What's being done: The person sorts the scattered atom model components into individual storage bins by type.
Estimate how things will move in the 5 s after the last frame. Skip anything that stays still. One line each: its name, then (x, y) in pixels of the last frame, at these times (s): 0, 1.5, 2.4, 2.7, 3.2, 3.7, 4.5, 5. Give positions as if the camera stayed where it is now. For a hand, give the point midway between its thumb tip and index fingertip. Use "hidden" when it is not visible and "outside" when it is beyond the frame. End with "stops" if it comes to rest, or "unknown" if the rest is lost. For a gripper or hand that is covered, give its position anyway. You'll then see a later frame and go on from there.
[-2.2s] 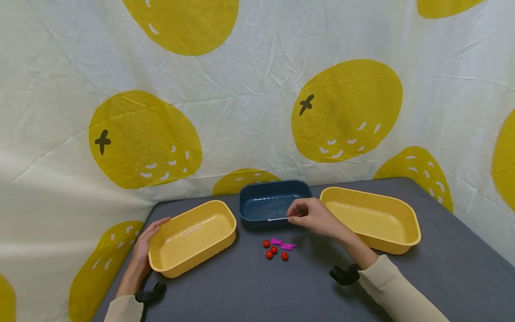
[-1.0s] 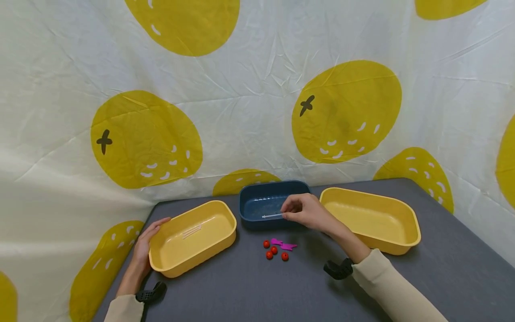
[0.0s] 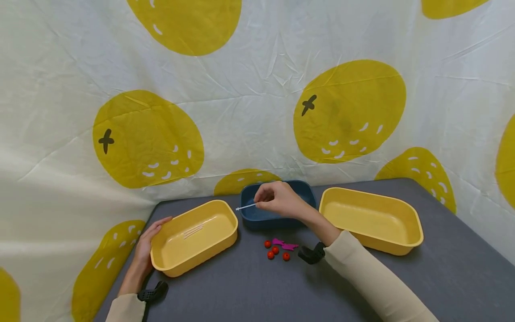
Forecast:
thin white bond stick: (246, 207) (222, 205) (223, 205) (224, 205) (216, 204) (212, 209) (200, 221) (198, 225)
right hand: (260, 206) (237, 202) (237, 202) (237, 201) (229, 201) (225, 206) (213, 216) (210, 220)

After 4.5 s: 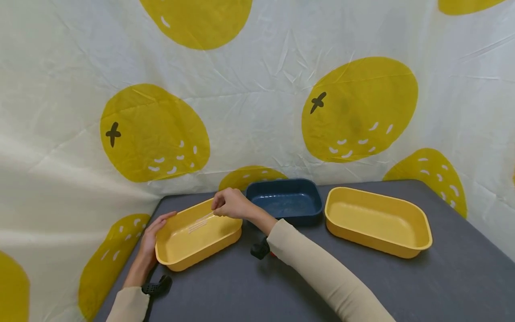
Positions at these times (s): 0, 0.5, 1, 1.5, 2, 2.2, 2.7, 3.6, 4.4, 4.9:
thin white bond stick: (205, 217) (203, 221) (200, 225) stops
right hand: (217, 213) (215, 217) (212, 222) (211, 224) (211, 226) (211, 226) (211, 228) (212, 228) (209, 219) (206, 213)

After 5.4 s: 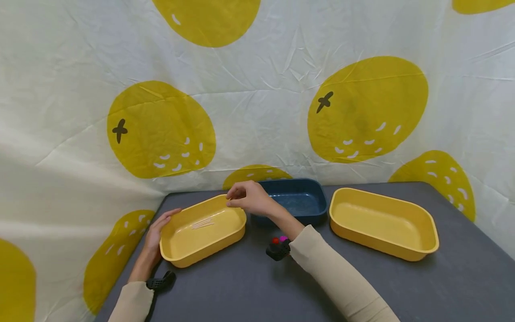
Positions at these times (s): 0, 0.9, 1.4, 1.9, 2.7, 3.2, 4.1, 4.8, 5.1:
left hand: (179, 213) (178, 213) (177, 210) (188, 198) (261, 221) (264, 215) (263, 200) (262, 205) (262, 204)
right hand: (231, 203) (281, 215) (298, 229) (305, 237) (307, 241) (304, 243) (307, 245) (312, 248) (314, 246)

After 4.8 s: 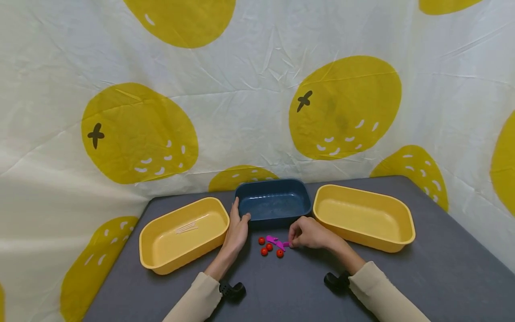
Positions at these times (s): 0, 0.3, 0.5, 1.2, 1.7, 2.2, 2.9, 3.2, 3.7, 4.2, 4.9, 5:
magenta teardrop-shaped orbital piece: (286, 244) (288, 241) (288, 241) (287, 233) (288, 231) (289, 227) (290, 224) (291, 224) (292, 223) (293, 219) (290, 213) (289, 211)
right hand: (297, 245) (298, 244) (297, 245) (296, 236) (296, 233) (297, 229) (299, 226) (299, 225) (301, 224) (302, 220) (299, 213) (298, 212)

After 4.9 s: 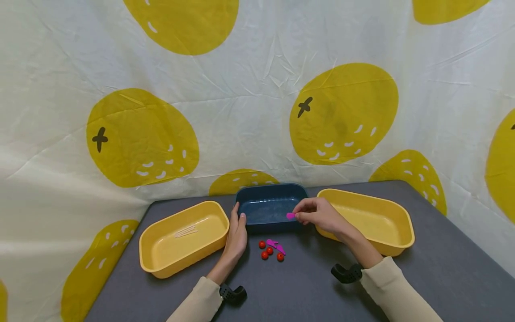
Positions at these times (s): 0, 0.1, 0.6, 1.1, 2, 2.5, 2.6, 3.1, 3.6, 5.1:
magenta teardrop-shaped orbital piece: (291, 216) (290, 214) (290, 212) (290, 209) (288, 205) (281, 198) (279, 197) (270, 194) (264, 195) (255, 210)
right hand: (299, 216) (299, 215) (299, 212) (299, 208) (297, 206) (290, 198) (288, 197) (279, 194) (271, 194) (261, 207)

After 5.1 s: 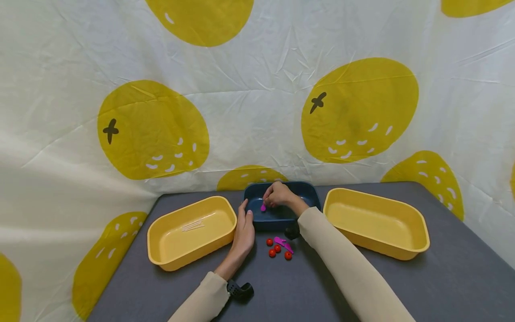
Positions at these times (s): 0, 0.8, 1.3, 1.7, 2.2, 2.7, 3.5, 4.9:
right hand: (269, 204) (267, 206) (267, 207) (268, 204) (273, 199) (278, 200) (296, 216) (300, 247)

